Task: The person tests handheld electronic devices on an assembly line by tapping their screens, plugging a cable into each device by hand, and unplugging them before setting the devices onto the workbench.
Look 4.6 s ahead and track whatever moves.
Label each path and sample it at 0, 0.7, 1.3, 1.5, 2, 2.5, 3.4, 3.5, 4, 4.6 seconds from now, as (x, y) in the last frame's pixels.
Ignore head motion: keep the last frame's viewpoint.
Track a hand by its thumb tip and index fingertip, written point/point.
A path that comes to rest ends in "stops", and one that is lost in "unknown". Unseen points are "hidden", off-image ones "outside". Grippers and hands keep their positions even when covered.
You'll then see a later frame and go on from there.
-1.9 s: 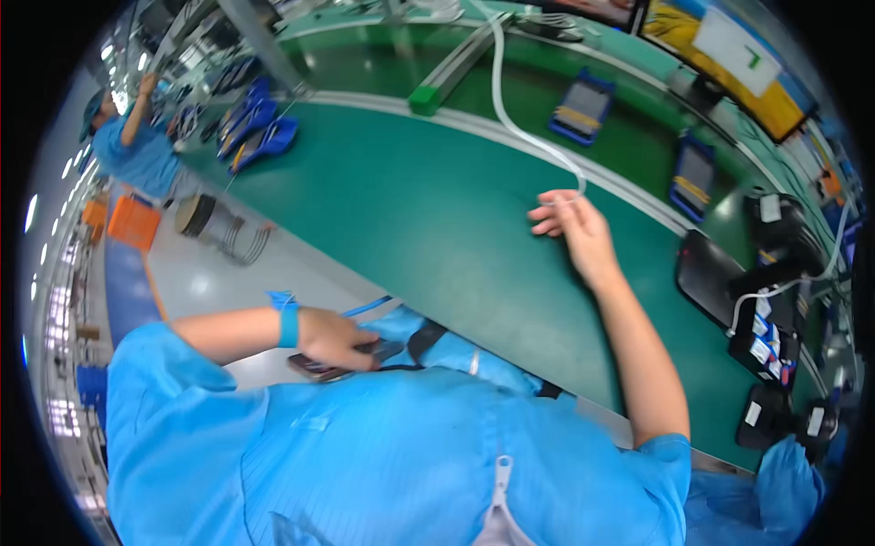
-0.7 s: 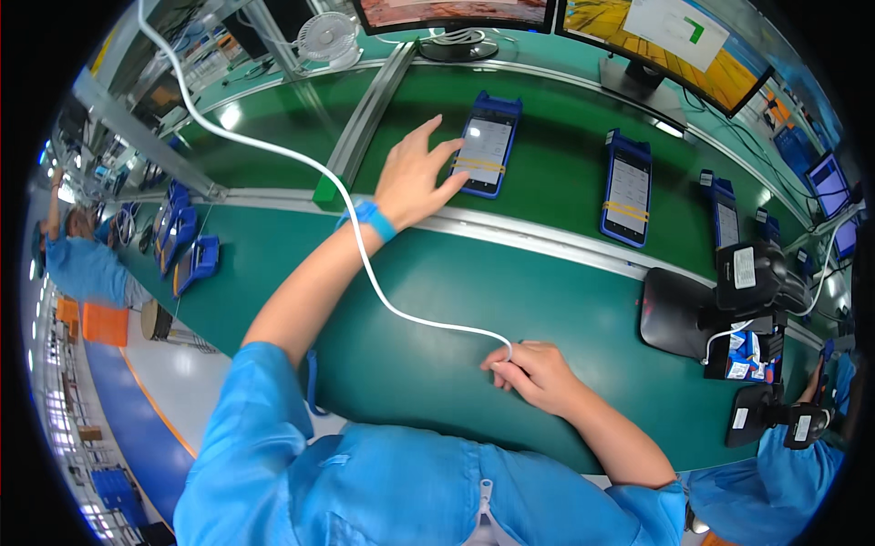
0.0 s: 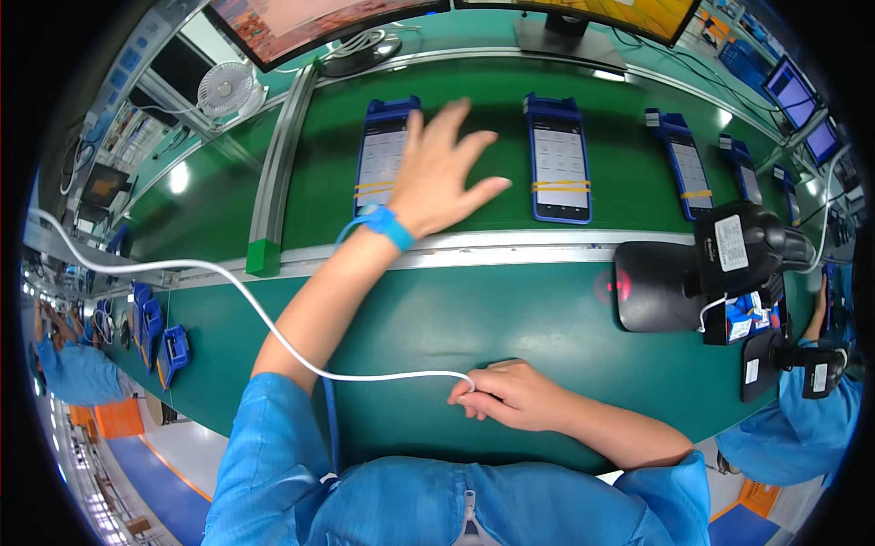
blue handheld terminal with rubber band: (384, 154) (384, 154) (404, 162) (498, 276) (490, 310) (485, 321) (476, 314) (482, 314) (478, 319) (476, 309)
blue handheld terminal with rubber band: (558, 160) (558, 160) (558, 160) (558, 160) (558, 160) (558, 160) (465, 156) (452, 161) (304, 387) (299, 393)
long white USB cable: (246, 292) (243, 284) (256, 254) (281, 289) (242, 248) (218, 268) (237, 229) (241, 225) (245, 236) (234, 224)
left hand: (498, 185)/(490, 134) (409, 146)/(375, 114) (372, 182)/(369, 154) (443, 293)/(454, 260) (419, 294)/(430, 261) (379, 266)/(397, 263) (466, 146)/(454, 136) (433, 161)/(426, 137) (290, 360)/(280, 336) (306, 383)/(281, 354)
right hand: (462, 400)/(456, 400) (459, 396)/(451, 396) (495, 386)/(483, 374) (557, 378)/(547, 354) (504, 311)/(504, 300) (493, 322)/(495, 312) (473, 307)/(478, 301) (478, 305)/(483, 301) (471, 311)/(485, 306) (455, 325)/(475, 288)

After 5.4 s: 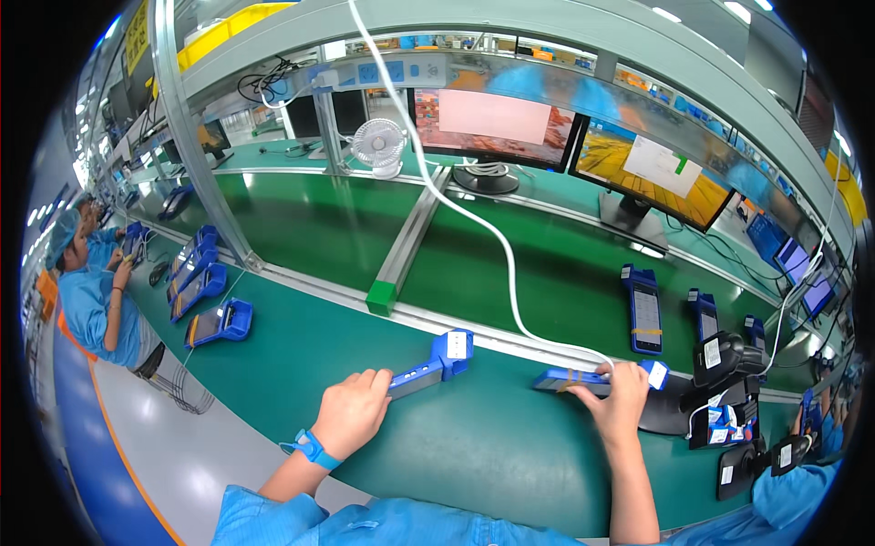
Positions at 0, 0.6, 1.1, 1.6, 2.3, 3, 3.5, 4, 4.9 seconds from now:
blue handheld terminal with rubber band: (595, 379) (591, 380) (591, 380) (591, 380) (591, 380) (595, 382) (591, 378) (590, 377) (568, 460)
blue handheld terminal with rubber band: (424, 371) (427, 423) (618, 466) (609, 463) (600, 461) (599, 460) (647, 473) (644, 475) (707, 463)
long white USB cable: (472, 217) (513, 282) (513, 282) (513, 282) (513, 282) (513, 282) (513, 282) (513, 282) (438, 358)
white USB cable: (772, 358) (753, 364) (750, 370) (691, 388) (693, 380) (700, 378) (698, 373) (698, 377) (741, 354)
left hand: (384, 400)/(386, 382) (373, 434)/(378, 411) (574, 466)/(590, 454) (557, 480)/(589, 442) (533, 385)/(538, 376) (560, 390)/(575, 362) (557, 387)/(572, 363) (554, 385)/(571, 361) (521, 458)/(544, 445)
right hand: (575, 390)/(601, 369) (691, 428)/(702, 419) (684, 439)/(689, 441) (608, 463)/(619, 460) (604, 464)/(619, 461) (595, 455)/(605, 454) (657, 470)/(658, 466) (619, 497)/(659, 459) (684, 468)/(716, 460)

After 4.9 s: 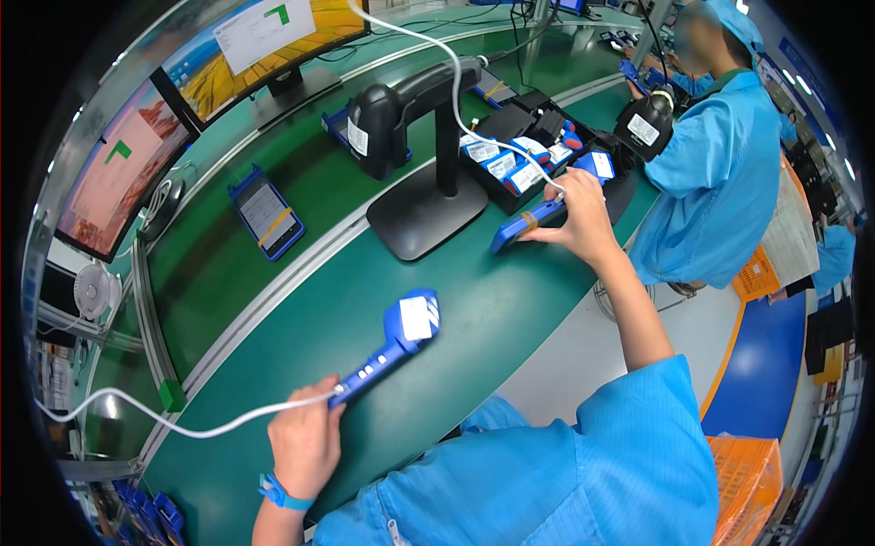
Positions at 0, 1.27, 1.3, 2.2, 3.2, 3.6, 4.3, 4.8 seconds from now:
blue handheld terminal with rubber band: (379, 362) (400, 374) (400, 374) (357, 399) (147, 439) (130, 370) (120, 391) (120, 391)
blue handheld terminal with rubber band: (544, 212) (522, 245) stops
blue handheld terminal with rubber band: (267, 213) (267, 213) (267, 213) (288, 333) (278, 354) (275, 353) (275, 347) (286, 338)
long white USB cable: (185, 431) (188, 406) (188, 406) (173, 392) (191, 332) (164, 350) (156, 377) (153, 388)
white USB cable: (455, 89) (453, 63) stops
left hand: (335, 407)/(332, 382) (270, 232)/(244, 215) (269, 231)/(242, 214) (297, 368)/(287, 329) (146, 477)/(141, 470) (127, 377)/(132, 381) (245, 225)/(233, 204) (314, 197)/(294, 172)
right hand: (526, 236)/(553, 199) (531, 273)/(559, 180) (540, 267)/(577, 172) (343, 416)/(339, 407) (292, 330)/(293, 325) (293, 344)/(288, 336) (306, 388)/(267, 329) (305, 398)/(271, 335)

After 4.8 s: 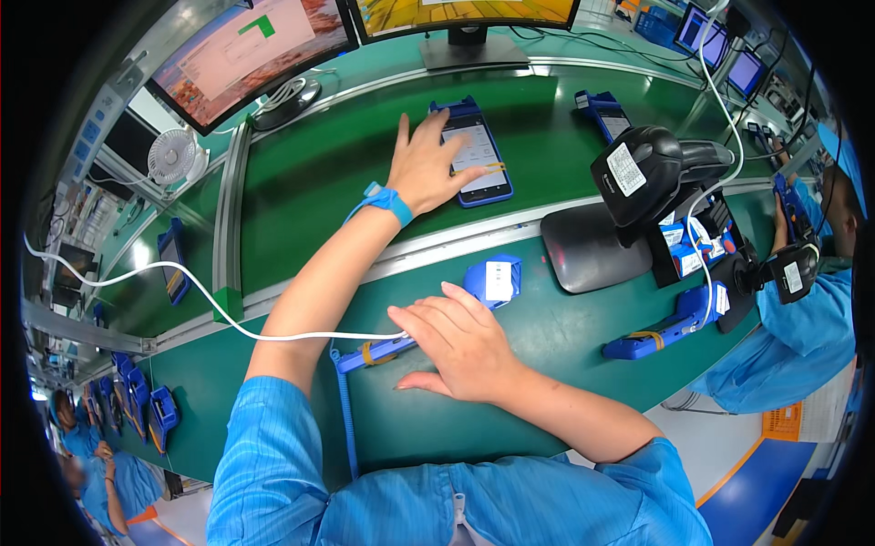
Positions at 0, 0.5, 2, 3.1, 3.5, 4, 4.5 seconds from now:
blue handheld terminal with rubber band: (666, 329) (666, 329) (666, 329) (661, 334) (670, 336) (619, 418) (398, 481)
blue handheld terminal with rubber band: (424, 328) (416, 332) (480, 257) (458, 272) stops
blue handheld terminal with rubber band: (473, 153) (453, 148) (290, 364) (509, 329) (498, 339) stops
long white USB cable: (212, 300) (207, 294) (212, 187) (244, 273) stops
white USB cable: (736, 172) (736, 172) (736, 172) (691, 194) (694, 208) (643, 252) (619, 246)
left hand: (478, 171)/(464, 135) (450, 159)/(438, 147) (278, 411)/(270, 386) (446, 369)/(474, 334) (452, 443)/(488, 428) (557, 438)/(579, 397) (351, 484)/(353, 456)
right hand: (400, 386)/(397, 310) (399, 384)/(391, 311) (460, 274)/(482, 239) (632, 348)/(665, 301) (634, 353)/(671, 303) (579, 395)/(595, 393) (523, 365)/(526, 355)

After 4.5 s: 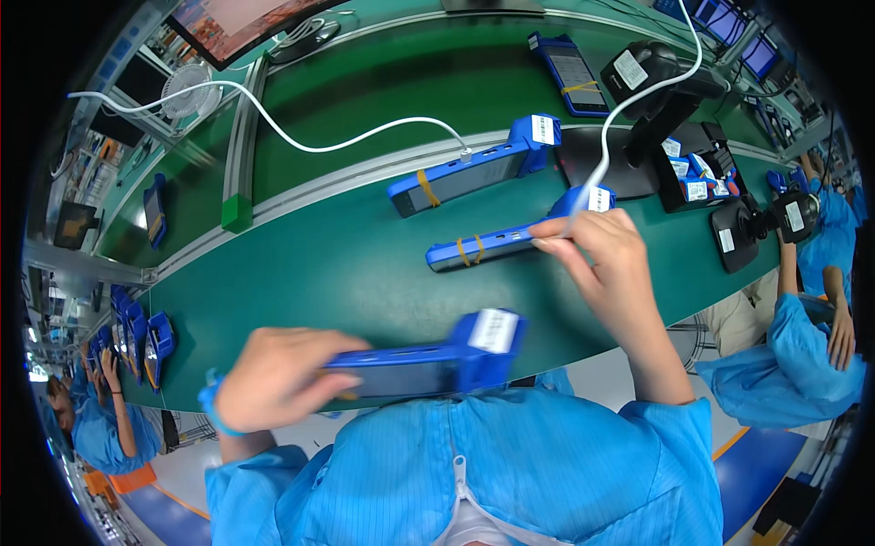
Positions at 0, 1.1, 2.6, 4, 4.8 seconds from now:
blue handheld terminal with rubber band: (410, 369) (188, 188) (168, 202) stops
blue handheld terminal with rubber band: (474, 172) (474, 172) (493, 253) (499, 294) (484, 293)
blue handheld terminal with rubber band: (513, 238) (515, 240) (701, 224) (678, 236) (678, 236)
blue handheld terminal with rubber band: (571, 75) (571, 75) (571, 75) (571, 75) (455, 198)
long white USB cable: (273, 126) (273, 126) (313, 182) (258, 180) (224, 195)
white USB cable: (632, 101) (607, 63) (691, 79) (724, 90) (724, 90)
left hand: (354, 387)/(358, 352) (173, 174)/(169, 175) (418, 281)/(429, 253) (504, 85)/(470, 57) (404, 241)/(421, 202)
right hand: (542, 245)/(545, 235) (509, 241)/(521, 234) (674, 231)/(709, 217) (483, 354)/(478, 294) (479, 313)/(473, 289)

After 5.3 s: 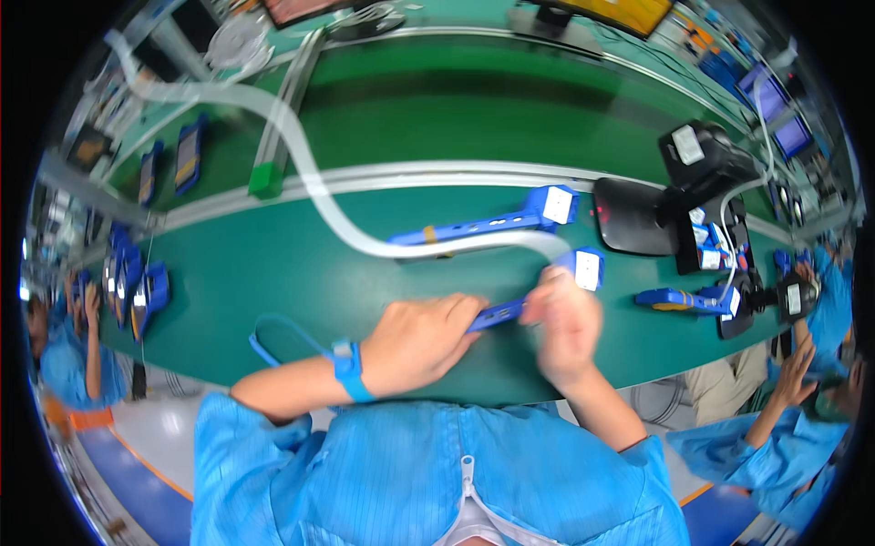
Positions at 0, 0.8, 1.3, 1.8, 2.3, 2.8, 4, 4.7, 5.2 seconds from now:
blue handheld terminal with rubber band: (520, 308) (195, 181) (199, 148) (227, 154) stops
blue handheld terminal with rubber band: (485, 227) (473, 235) (466, 236) (470, 228) (474, 231) (473, 231) (474, 232) (470, 233) (467, 233)
long white USB cable: (313, 184) (304, 153) (270, 155) (294, 172) (309, 167) (325, 178) (327, 184) (336, 184) (338, 187)
left hand: (470, 337)/(479, 306) (175, 209)/(182, 201) (186, 151)/(176, 152) (149, 360)/(173, 319) (445, 440)/(473, 433) (357, 422)/(379, 419) (260, 394)/(274, 406) (219, 405)/(231, 424) (191, 416)/(199, 440)
right hand: (525, 303)/(526, 313) (477, 225)/(477, 221) (467, 237)/(471, 230) (450, 224)/(454, 218) (462, 219)/(469, 216) (469, 217)/(465, 214) (470, 221)/(465, 219) (472, 221)/(464, 219) (463, 228)/(464, 220)

